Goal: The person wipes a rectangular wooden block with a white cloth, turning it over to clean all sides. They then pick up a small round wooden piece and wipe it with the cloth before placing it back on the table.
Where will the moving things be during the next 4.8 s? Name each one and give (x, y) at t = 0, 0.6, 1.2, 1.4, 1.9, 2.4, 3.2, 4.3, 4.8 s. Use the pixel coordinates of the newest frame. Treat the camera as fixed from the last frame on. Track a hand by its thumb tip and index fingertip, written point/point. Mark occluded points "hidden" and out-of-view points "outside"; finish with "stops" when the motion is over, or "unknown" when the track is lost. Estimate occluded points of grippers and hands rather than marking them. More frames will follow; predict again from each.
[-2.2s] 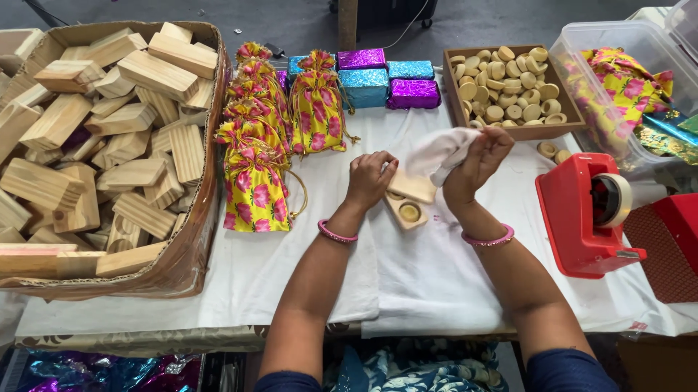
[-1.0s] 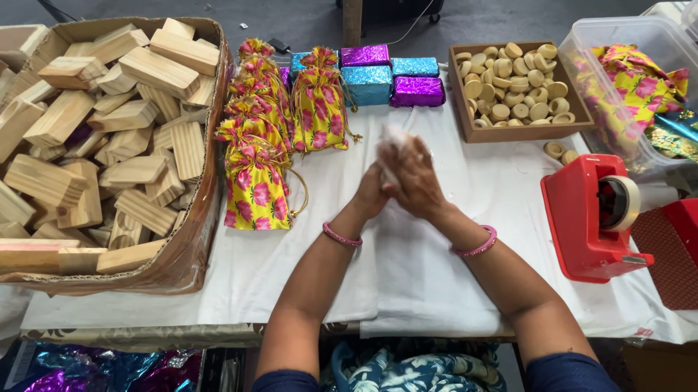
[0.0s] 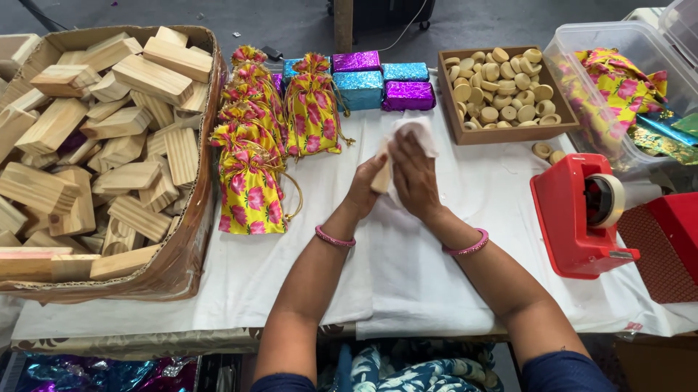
rectangular wooden block: (382, 174) (371, 148) (381, 160) (367, 141) (402, 177) (384, 170) (372, 142) (402, 169) (381, 139)
white wiping cloth: (412, 136) (376, 171) (409, 133) (382, 159) (430, 185) (398, 203) (376, 156) (426, 163) (393, 150)
left hand: (380, 154)/(394, 149) (354, 151)/(370, 142) (371, 155)/(384, 139) (352, 146)/(377, 138) (400, 171)/(398, 153) (361, 155)/(357, 145) (359, 152)/(360, 134) (404, 182)/(402, 153) (378, 153)/(383, 136)
right hand: (396, 164)/(393, 142) (376, 196)/(368, 188) (384, 181)/(397, 138) (365, 205)/(367, 160) (434, 142)/(399, 147) (413, 164)/(404, 145) (367, 212)/(363, 167) (433, 150)/(430, 140) (371, 189)/(384, 151)

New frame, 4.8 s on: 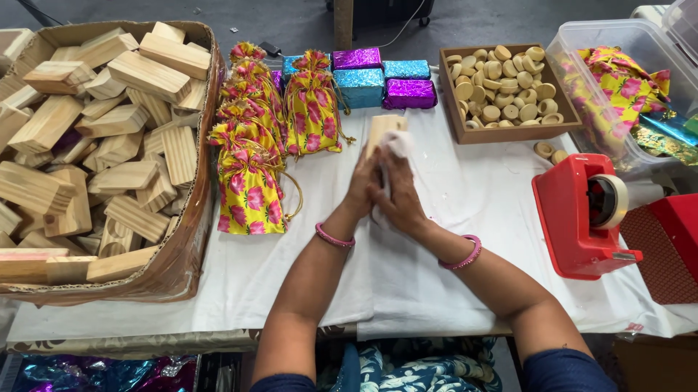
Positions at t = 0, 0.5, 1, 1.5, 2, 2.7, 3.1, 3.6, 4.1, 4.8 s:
rectangular wooden block: (382, 136) (394, 148) (386, 144) (398, 160) (378, 160) (390, 170) (365, 158) (386, 173) (389, 178) (378, 166)
white wiping cloth: (395, 147) (394, 169) (406, 157) (414, 167) (418, 154) (409, 161) (400, 150) (404, 163) (416, 154) (411, 148)
left hand: (379, 150)/(384, 133) (380, 157)/(386, 138) (376, 152)/(379, 135) (391, 164)/(398, 147) (365, 149)/(352, 138) (390, 164)/(384, 137) (367, 152)/(368, 142) (383, 155)/(394, 139) (383, 154)/(398, 144) (372, 151)/(381, 137)
right hand: (372, 186)/(385, 148) (414, 166)/(408, 168) (392, 185)/(392, 174) (420, 145)/(418, 131) (435, 142)/(439, 129) (402, 158)/(407, 129) (411, 155)/(419, 148) (402, 158)/(410, 135) (398, 160)/(419, 147) (412, 154)/(420, 142)

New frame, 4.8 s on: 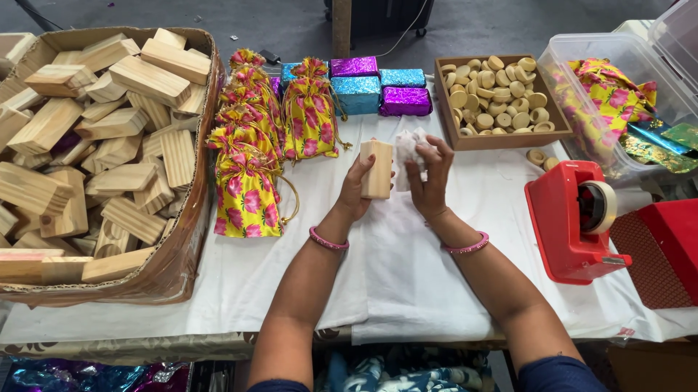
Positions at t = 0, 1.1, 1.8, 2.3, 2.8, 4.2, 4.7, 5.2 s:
rectangular wooden block: (376, 170) (377, 180) (379, 180) (372, 174) (368, 172) (372, 169) (358, 158) (385, 184)
white wiping cloth: (409, 152) (392, 157) (400, 152) (390, 164) (384, 168) (389, 160) (369, 189) (402, 162)
left hand: (371, 155)/(379, 142) (373, 157)/(387, 141) (371, 157)/(388, 147) (355, 150)/(381, 152) (361, 152)/(379, 153) (372, 160)/(367, 135) (343, 150)/(361, 145) (397, 182)/(392, 149)
right hand: (410, 159)/(418, 147) (382, 176)/(383, 153) (396, 166)/(398, 151) (380, 181)/(380, 164) (374, 190)/(372, 178) (387, 179)/(384, 161) (380, 202)/(370, 192) (402, 171)/(398, 159)

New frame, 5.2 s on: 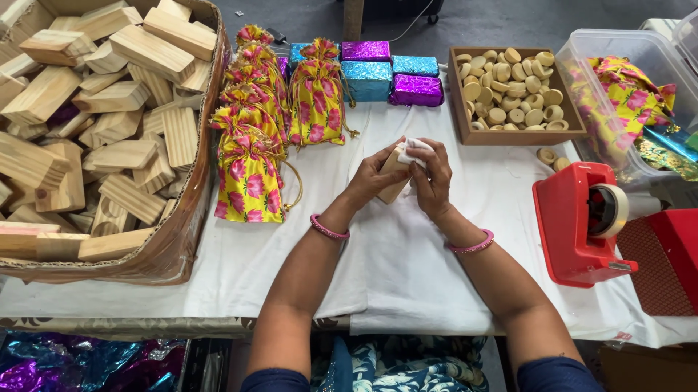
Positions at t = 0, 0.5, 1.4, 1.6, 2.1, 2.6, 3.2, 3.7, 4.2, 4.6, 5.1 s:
rectangular wooden block: (394, 174) (394, 175) (375, 161) (377, 155) (382, 158) (378, 159) (375, 152) (382, 169) (377, 168) (380, 175) (369, 148)
white wiping cloth: (414, 152) (414, 152) (382, 155) (393, 146) (405, 143) (392, 152) (389, 157) (394, 151) (387, 153) (391, 157) (368, 180)
left hand: (407, 172)/(404, 139) (410, 175)/(407, 146) (365, 147)/(375, 130) (368, 147)/(372, 127) (373, 149)/(381, 128) (370, 147)/(381, 130) (371, 147)/(372, 131) (376, 144)/(385, 134) (372, 143)/(387, 130) (376, 147)/(392, 138) (352, 136)/(370, 130)
right hand: (414, 161)/(411, 149) (414, 159)/(410, 148) (390, 176)/(379, 157) (397, 163)/(394, 139) (407, 159)/(405, 136) (394, 171)/(389, 154) (396, 176)/(387, 158) (393, 173)/(385, 155) (389, 175)/(382, 157) (388, 179)/(380, 163) (381, 198)/(367, 190)

